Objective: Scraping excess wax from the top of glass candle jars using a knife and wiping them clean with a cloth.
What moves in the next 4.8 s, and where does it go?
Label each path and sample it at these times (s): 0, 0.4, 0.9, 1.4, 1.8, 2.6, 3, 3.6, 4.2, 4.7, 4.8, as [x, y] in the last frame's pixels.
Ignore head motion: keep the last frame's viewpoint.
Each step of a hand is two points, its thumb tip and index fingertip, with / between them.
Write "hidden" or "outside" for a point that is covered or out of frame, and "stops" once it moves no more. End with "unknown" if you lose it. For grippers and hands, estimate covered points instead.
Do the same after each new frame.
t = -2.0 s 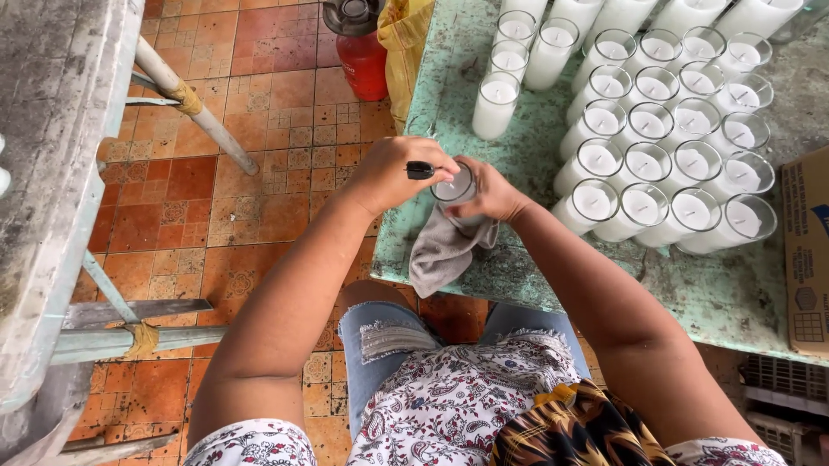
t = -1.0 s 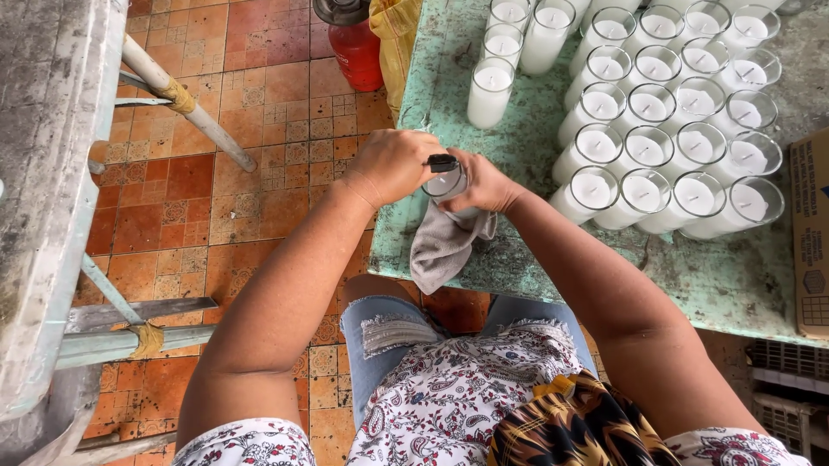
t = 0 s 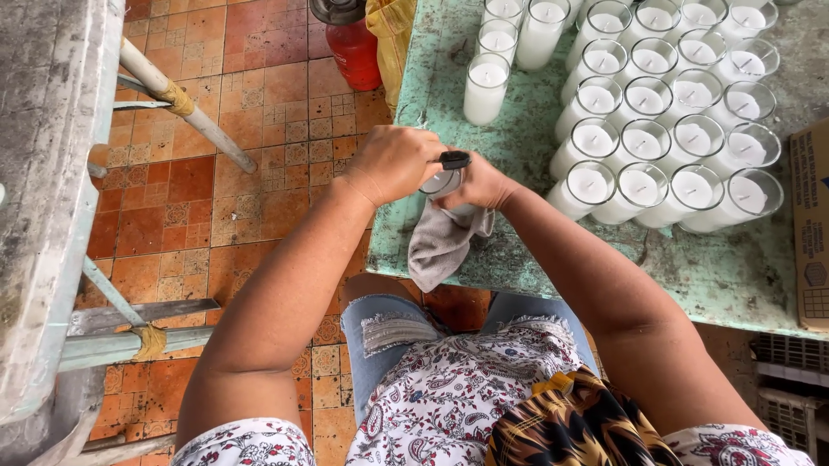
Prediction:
black-handled knife: [446, 162] [441, 156] [443, 174] [446, 156] [315, 172] [333, 228] [393, 251] [401, 253] [364, 218] [353, 165] [338, 167]
white candle in glass jar: [442, 180] [445, 183] [447, 203] [447, 207] [456, 182] [449, 202] [441, 209] [446, 208] [451, 205] [444, 170] [440, 130]
left hand: [442, 164]/[429, 166] [441, 164]/[424, 169] [443, 180]/[426, 187] [446, 183]/[427, 189] [353, 144]/[355, 128] [370, 204]/[364, 189] [419, 213]/[422, 205] [431, 212]/[435, 200] [407, 190]/[407, 182] [376, 135]/[375, 125] [356, 139]/[358, 125]
right hand: [432, 210]/[430, 170] [440, 213]/[434, 169] [437, 232]/[440, 175] [429, 236]/[453, 179] [435, 187]/[455, 149] [423, 231]/[448, 172] [417, 225]/[452, 188] [424, 231]/[445, 181] [442, 232]/[447, 178] [449, 139]/[432, 123] [450, 99]/[420, 118]

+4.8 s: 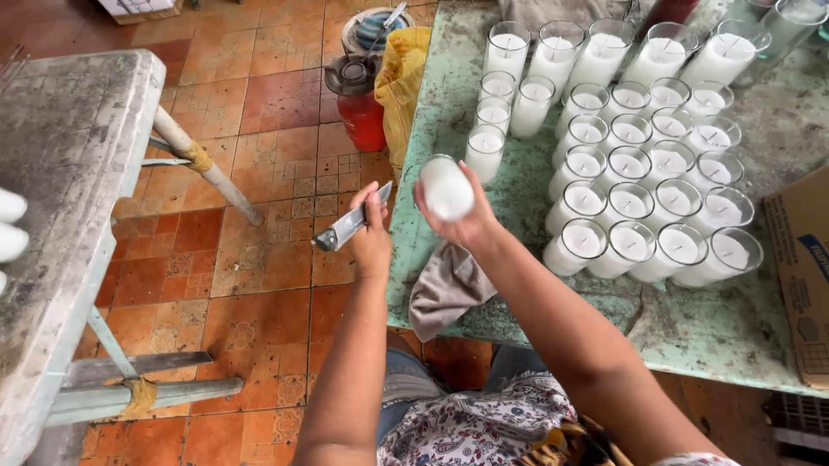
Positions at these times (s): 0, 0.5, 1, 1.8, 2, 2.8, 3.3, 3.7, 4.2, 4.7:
black-handled knife: [352, 220] [331, 222] [409, 230] [353, 210] [365, 202] [355, 199] [354, 216] [365, 222] [398, 287] [434, 307]
white candle in glass jar: [447, 189] [431, 218] [450, 231] [497, 198] [500, 197] [498, 199] [498, 199] [495, 204] [463, 256] [458, 263]
left hand: [371, 195]/[373, 183] [353, 200]/[350, 190] [452, 225]/[450, 219] [385, 192]/[383, 185] [401, 190]/[396, 180] [391, 186]/[387, 177] [379, 201]/[383, 192] [392, 207]/[395, 198] [430, 261]/[432, 245] [452, 269]/[457, 255]
right hand: [456, 163]/[429, 178] [410, 251]/[424, 198] [428, 257]/[443, 210] [466, 199]/[511, 177] [468, 202]/[523, 172] [422, 210]/[430, 173] [494, 218]/[539, 176] [481, 214]/[516, 167] [433, 263]/[480, 231] [434, 268]/[469, 239]

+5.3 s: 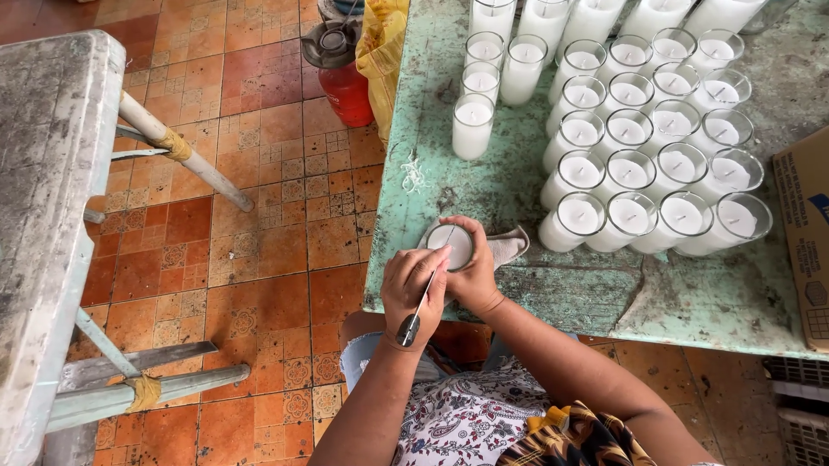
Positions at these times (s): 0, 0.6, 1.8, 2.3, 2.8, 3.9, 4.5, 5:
black-handled knife: [421, 298] [402, 262] [334, 215] [389, 267] [404, 269] [425, 204] [413, 199] [403, 273]
white candle in glass jar: [448, 249] [452, 251] [443, 238] [443, 237] [441, 241] [425, 229] [429, 228] [437, 239]
left hand: [444, 258]/[451, 245] [443, 250]/[449, 246] [362, 194]/[368, 182] [415, 243]/[415, 229] [428, 242]/[433, 230] [421, 212]/[408, 214] [420, 206]/[411, 209] [425, 245]/[427, 236]
right hand: [422, 264]/[451, 222] [432, 278]/[438, 224] [431, 262]/[448, 213] [420, 259]/[455, 203] [419, 261]/[442, 214] [414, 257]/[422, 213] [417, 260]/[423, 202] [418, 264]/[433, 215]

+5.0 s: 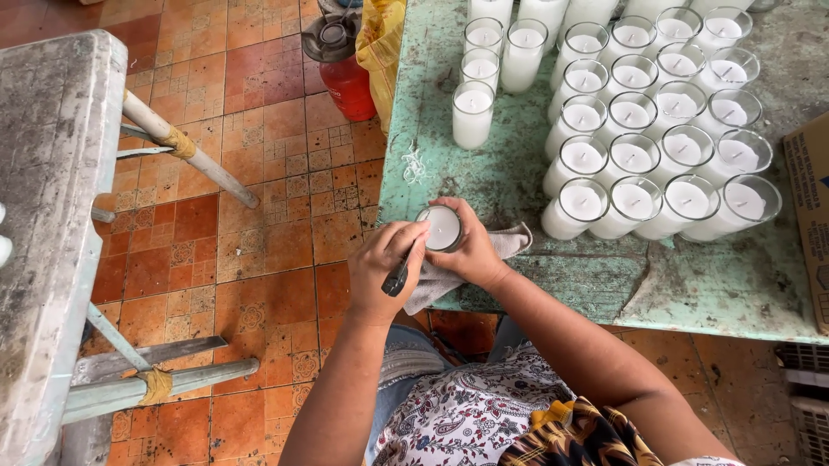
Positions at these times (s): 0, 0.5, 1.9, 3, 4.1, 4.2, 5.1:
black-handled knife: [403, 264] [379, 253] [352, 199] [373, 299] [371, 298] [370, 298] [356, 299]
white candle in glass jar: [438, 230] [441, 232] [435, 220] [437, 270] [438, 271] [439, 271] [424, 243]
left hand: [425, 236]/[426, 227] [412, 232]/[418, 226] [384, 185]/[385, 177] [408, 282]/[411, 277] [402, 282]/[407, 280] [402, 280]/[407, 278] [395, 268]/[395, 257]
right hand: [419, 256]/[433, 206] [420, 258]/[435, 206] [415, 246]/[443, 196] [460, 293]/[425, 260] [462, 293]/[430, 265] [462, 293]/[429, 265] [410, 269]/[422, 214]

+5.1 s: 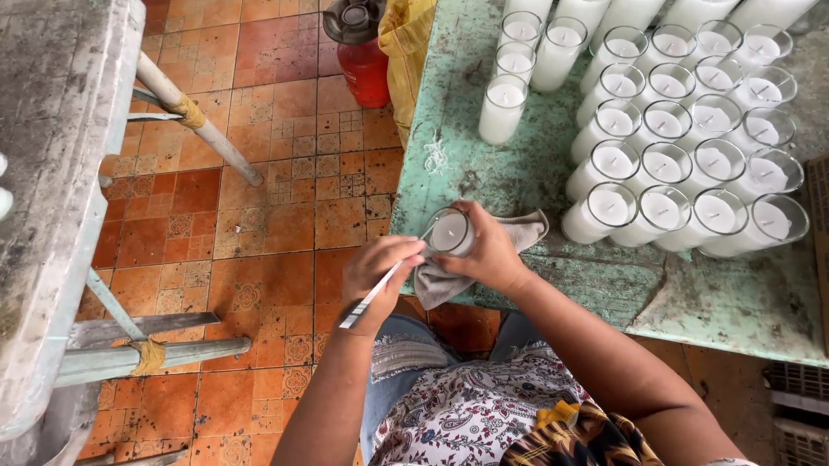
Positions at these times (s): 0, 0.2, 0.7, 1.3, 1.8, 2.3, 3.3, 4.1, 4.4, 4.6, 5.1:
black-handled knife: [380, 285] [406, 283] [319, 264] [341, 274] [422, 291] [435, 294] [421, 229] [336, 219] [312, 238] [325, 251] [343, 263]
white candle in glass jar: [448, 234] [448, 233] [471, 241] [464, 232] [459, 244] [459, 244] [462, 252] [445, 187] [439, 171] [464, 223] [466, 245]
left hand: [421, 256]/[422, 246] [436, 258]/[437, 248] [341, 239]/[342, 227] [366, 254]/[368, 237] [449, 251]/[454, 237] [457, 256]/[461, 242] [464, 238]/[465, 238] [351, 195]/[352, 182] [327, 213]/[329, 199] [344, 226]/[346, 213] [373, 242]/[378, 228]
right hand: [432, 260]/[449, 205] [431, 260]/[446, 204] [461, 266]/[470, 212] [457, 256]/[478, 193] [432, 262]/[466, 218] [435, 265]/[467, 220] [454, 283]/[453, 227] [464, 147]/[427, 162] [451, 142]/[431, 155] [438, 244]/[465, 193] [441, 272]/[461, 220]

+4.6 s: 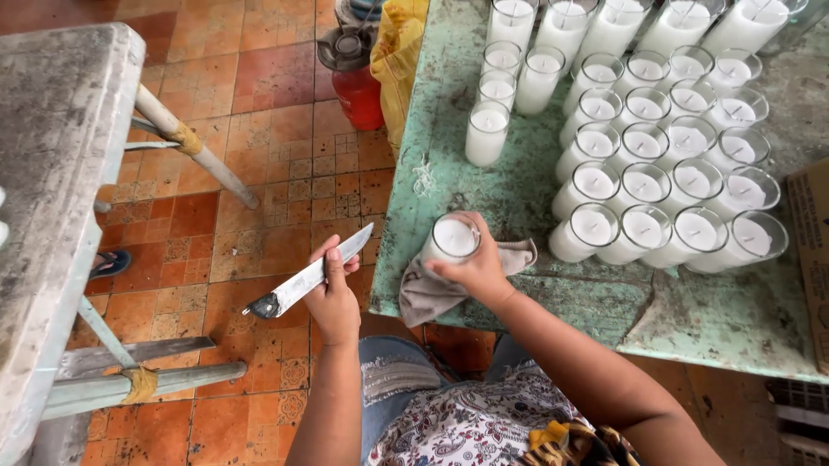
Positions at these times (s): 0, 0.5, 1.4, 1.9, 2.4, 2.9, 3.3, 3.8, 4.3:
black-handled knife: [311, 276] [327, 288] [353, 284] [314, 252] [306, 273] [386, 261] [397, 212] [396, 183] [385, 180]
white candle in glass jar: [449, 245] [451, 266] [448, 264] [426, 187] [440, 244] [432, 224] [433, 217] [436, 216] [440, 215]
left hand: [330, 250]/[332, 238] [357, 266]/[363, 252] [395, 247]/[402, 236] [341, 224]/[342, 212] [328, 247]/[331, 232] [416, 241]/[420, 235] [419, 195]/[423, 191] [424, 183]/[429, 180] [408, 166]/[415, 159]
right hand: [423, 266]/[449, 215] [426, 294]/[446, 242] [429, 292]/[442, 239] [432, 154]/[408, 181] [414, 277]/[437, 218] [409, 245]/[431, 204] [405, 221]/[437, 188] [406, 219]/[441, 184] [408, 228]/[442, 186]

